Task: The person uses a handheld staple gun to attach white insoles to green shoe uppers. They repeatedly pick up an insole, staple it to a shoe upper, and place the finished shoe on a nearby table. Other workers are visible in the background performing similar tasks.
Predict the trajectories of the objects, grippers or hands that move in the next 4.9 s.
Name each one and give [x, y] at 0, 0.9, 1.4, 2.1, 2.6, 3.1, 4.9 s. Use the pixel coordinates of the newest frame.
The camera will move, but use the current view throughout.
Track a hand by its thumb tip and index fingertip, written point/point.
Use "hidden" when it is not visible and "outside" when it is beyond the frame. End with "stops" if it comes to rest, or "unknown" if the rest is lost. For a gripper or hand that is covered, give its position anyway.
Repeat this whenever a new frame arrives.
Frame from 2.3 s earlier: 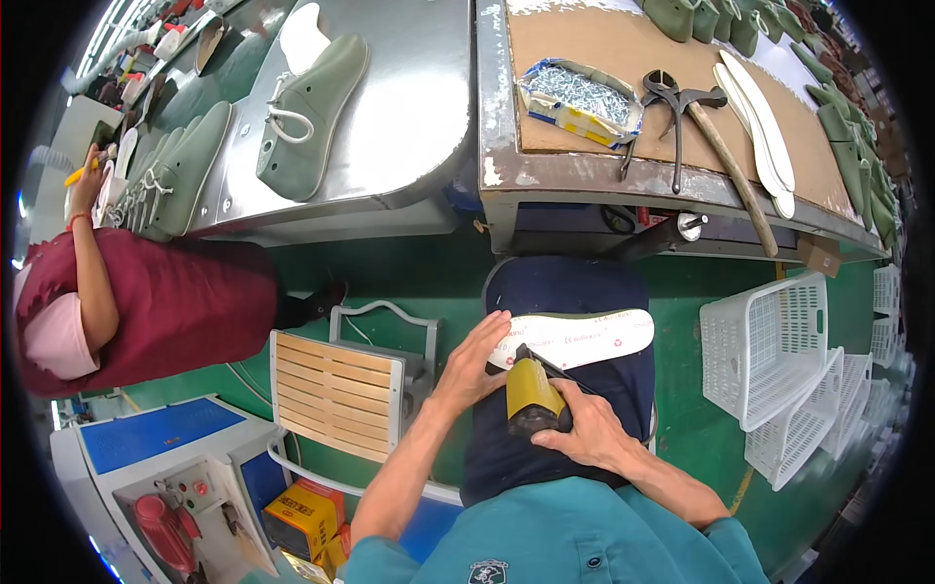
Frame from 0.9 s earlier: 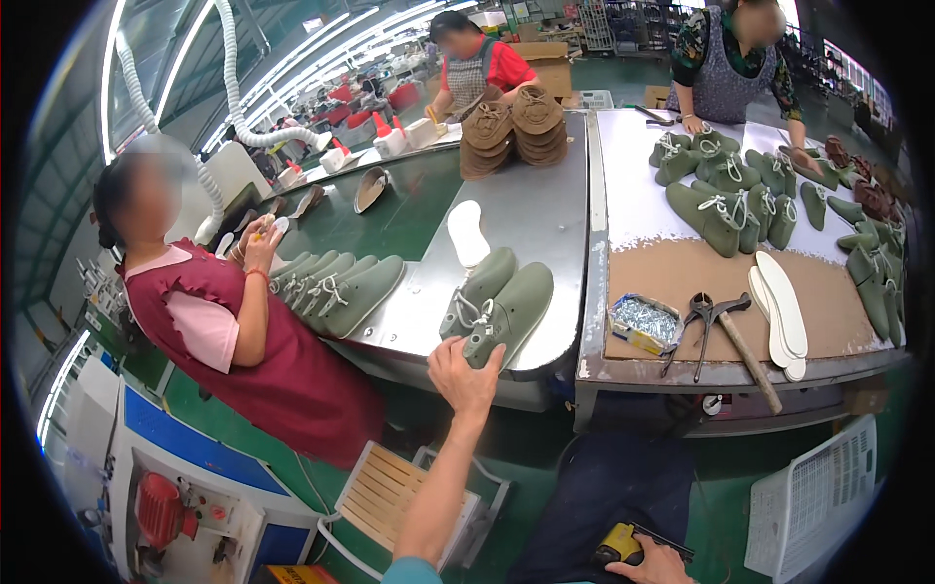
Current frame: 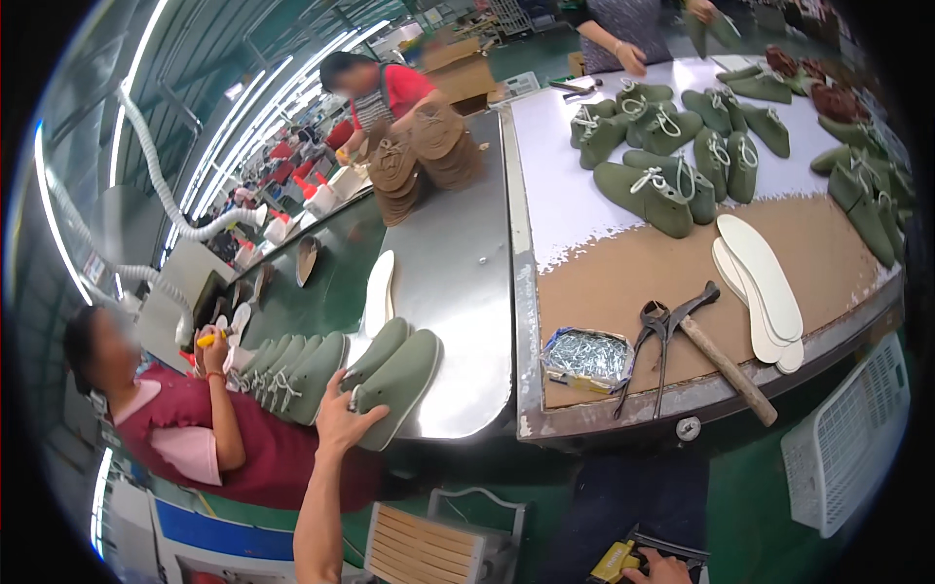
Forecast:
yellow and black staple gun: [619, 562] [618, 557] hidden hidden hidden hidden [662, 540]
green shoe last with white lace: [644, 197] [644, 197] [644, 197] [630, 216] [481, 438] [535, 483] [604, 512]
white insole: [380, 291] [484, 252] [480, 249] [460, 269] [472, 392] [535, 447] [607, 509]
left hand: [385, 413]/[363, 395] [488, 302]/[475, 282] [486, 289]/[464, 277] [481, 328]/[463, 308] [436, 438]/[473, 404] [507, 487]/[538, 458] [642, 521]/[647, 482]
right hand: [627, 571]/[641, 551] [625, 560]/[637, 547] [718, 342]/[719, 325] [660, 218]/[663, 229] [529, 519]/[539, 475] [550, 556]/[556, 484] [654, 573]/[678, 531]

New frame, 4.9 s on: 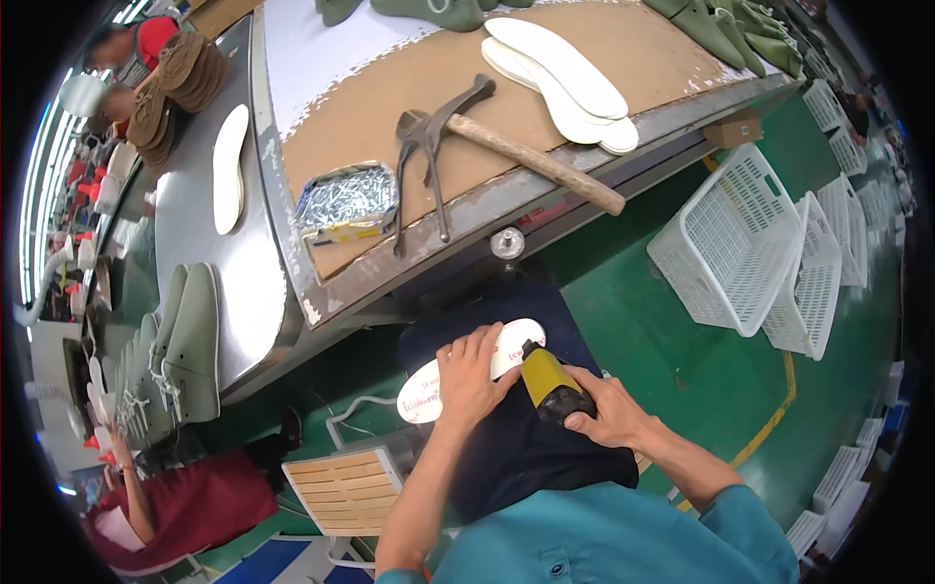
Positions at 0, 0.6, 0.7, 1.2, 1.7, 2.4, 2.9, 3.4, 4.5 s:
yellow and black staple gun: [552, 383] [502, 399] [482, 414] [503, 427] [527, 419] [515, 422] stops
green shoe last with white lace: [470, 374] [496, 354] [486, 362] [490, 363] [388, 332] [217, 306] [196, 298] stops
green shoe last with white lace: outside outside outside outside outside outside outside outside [266, 245]
white insole: [470, 369] [492, 351] [481, 359] [483, 362] [351, 373] hidden hidden hidden hidden
white insole: [558, 66] [558, 66] [558, 66] [558, 66] [558, 66] [558, 66] [549, 40] [687, 52] [700, 29]
left hand: [519, 369]/[499, 324] [477, 395]/[457, 351] [462, 412]/[434, 370] [467, 410]/[425, 360] [400, 370]/[307, 334] [214, 343]/[201, 364] [221, 285]/[190, 260] [471, 7]/outside [268, 263]/[240, 232]
right hand: [560, 426]/[565, 367] [502, 437]/[513, 386] [484, 451]/[490, 400] [511, 468]/[506, 412] [539, 450]/[542, 407] [551, 324]/[552, 297] [576, 90]/[587, 62] [632, 86]/[629, 73] [651, 95]/[648, 82]

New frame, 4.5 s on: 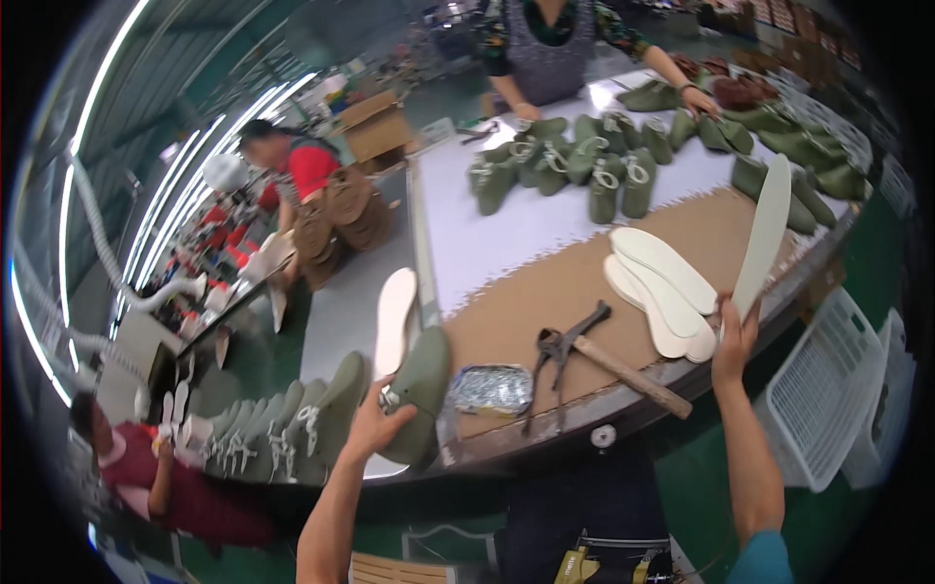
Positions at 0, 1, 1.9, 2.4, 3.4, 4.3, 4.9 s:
yellow and black staple gun: [577, 566] [577, 566] [581, 577] [610, 544] [540, 566] [590, 574] [574, 573]
green shoe last with white lace: [415, 394] [540, 532] [554, 526] [555, 527] [563, 519] [433, 505] [363, 414]
white insole: [763, 241] [538, 527] [556, 523] [556, 524] [556, 523] hidden hidden
left hand: [415, 410]/[394, 377] [594, 535]/[575, 491] [599, 530]/[593, 491] [598, 530]/[597, 490] [524, 550]/[507, 518] [434, 518]/[372, 483] [352, 443]/[334, 438]
right hand: [724, 312]/[723, 299] [600, 516]/[594, 490] outside/[600, 563] [600, 574]/[627, 534] outside/[552, 553] outside/[609, 560] outside/[596, 559]

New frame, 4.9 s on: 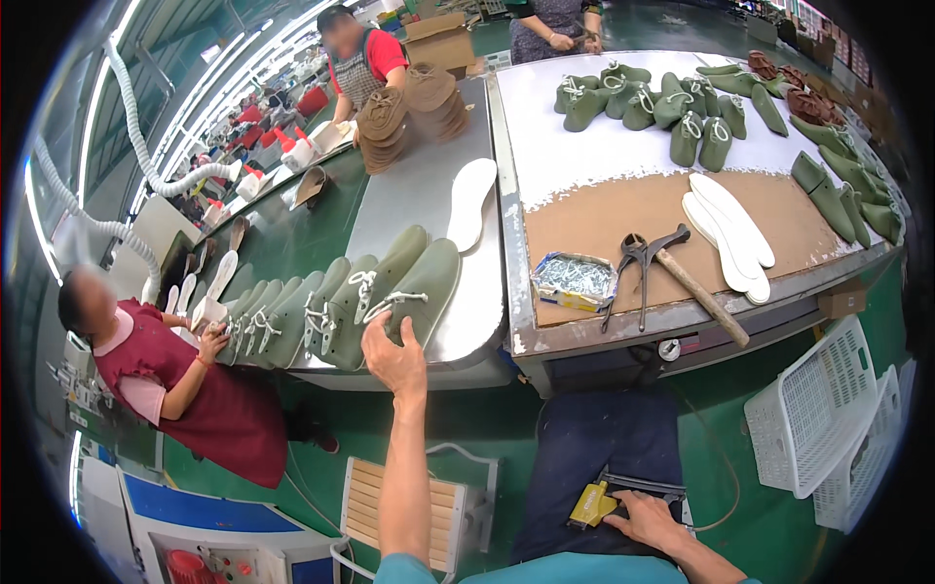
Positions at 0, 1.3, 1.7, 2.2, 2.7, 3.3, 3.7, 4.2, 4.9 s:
green shoe last with white lace: [685, 139] [685, 139] [685, 139] [686, 149] [650, 194] [702, 188] [525, 365] [562, 428] [593, 445]
green shoe last with white lace: [714, 145] [714, 145] [714, 145] [713, 131] [674, 153] [683, 169] stops
white insole: [470, 203] [488, 187] [506, 189] [513, 189] [509, 179] [479, 200] [546, 328] [578, 405] [601, 439]
white insole: [733, 219] [749, 201] [766, 245] stops
left hand: [404, 323]/[387, 314] [483, 222]/[468, 198] [500, 229]/[484, 203] [505, 232]/[491, 205] [509, 218]/[484, 194] [504, 223]/[477, 218] [492, 378]/[547, 350] [546, 456]/[478, 389] [638, 453]/[637, 410]
right hand: [607, 518]/[619, 493] [765, 256]/[773, 233] [726, 183]/[745, 165] [686, 140]/[705, 149] [682, 208]/[696, 195] [737, 202]/[731, 218] [596, 445]/[611, 413] [609, 470]/[613, 406] [608, 519]/[618, 495]

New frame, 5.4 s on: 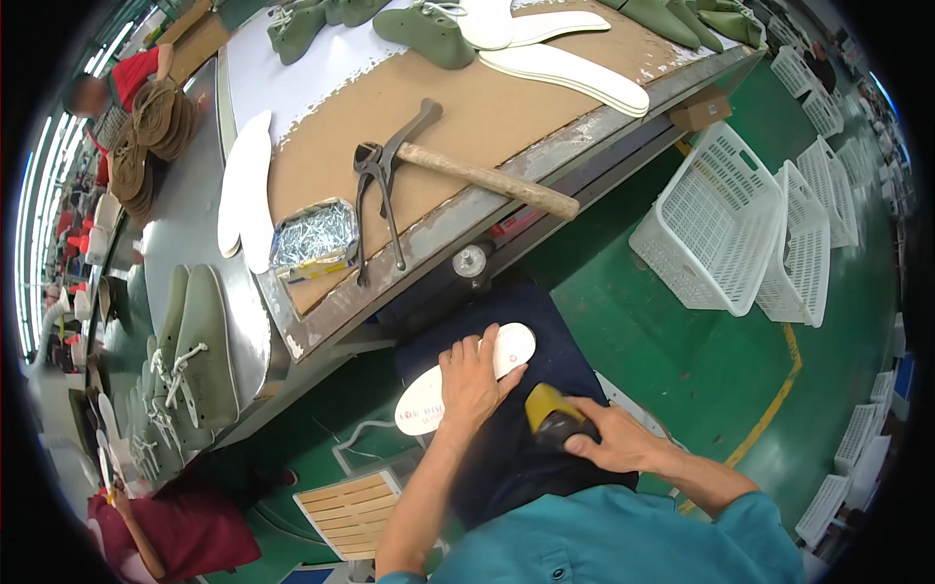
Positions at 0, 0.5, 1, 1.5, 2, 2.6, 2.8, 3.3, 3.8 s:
yellow and black staple gun: [555, 416] [537, 383] [477, 417] [481, 437] [497, 448] [497, 448] [497, 448] hidden hidden
green shoe last with white lace: [466, 381] [466, 382] [472, 373] [474, 373] [501, 388] [237, 303] [234, 288] [230, 297] [230, 297]
white insole: [466, 377] [465, 378] [470, 368] [471, 370] [507, 402] hidden hidden hidden hidden
white insole: [567, 74] [567, 74] [567, 74] [567, 74] [567, 74] [567, 74] [571, 68] [559, 65] [629, 71]
left hand: [518, 369]/[493, 326] [512, 370]/[495, 326] [452, 424]/[417, 388] [456, 421]/[412, 381] [459, 431]/[432, 390] [264, 358]/[222, 344] [250, 347]/[208, 337] [285, 192]/[247, 169] [411, 33]/[357, 24]
right hand: [558, 449]/[565, 396] [538, 424]/[550, 375] [479, 448]/[489, 401] [491, 473]/[493, 420] [597, 331]/[542, 382] [370, 255]/[368, 231] [575, 92]/[584, 74] [609, 88]/[616, 58] [629, 89]/[622, 80]

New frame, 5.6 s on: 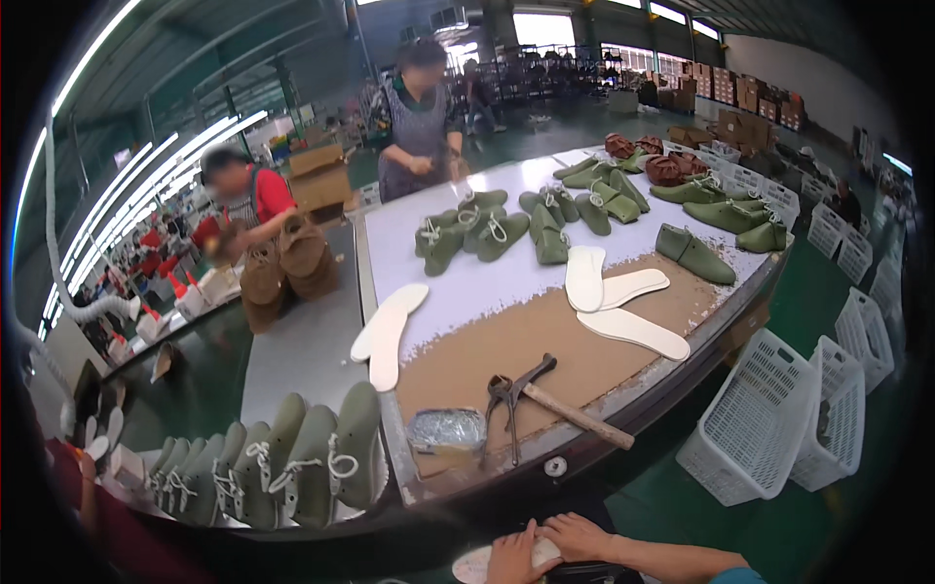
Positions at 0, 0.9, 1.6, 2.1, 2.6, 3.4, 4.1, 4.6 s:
yellow and black staple gun: hidden outside [597, 573] [582, 569] [547, 582] outside outside outside
green shoe last with white lace: [507, 562] [517, 554] [519, 554] [520, 554] [520, 554] [521, 551] [526, 550] [506, 529]
white insole: [507, 558] [519, 551] [520, 551] [520, 551] [521, 551] [524, 553] [526, 547] [486, 546]
left hand: [557, 561]/[532, 521] [548, 564]/[539, 529] [544, 566]/[540, 530] [547, 564]/[544, 530] [529, 570]/[525, 543] outside/[478, 564] [525, 569]/[502, 529] [506, 574]/[463, 535]
right hand: [552, 551]/[536, 533] outside outside/[612, 560] outside/[596, 557] outside/[563, 570] outside/[519, 581] [582, 581]/[587, 564] [559, 548]/[527, 534]

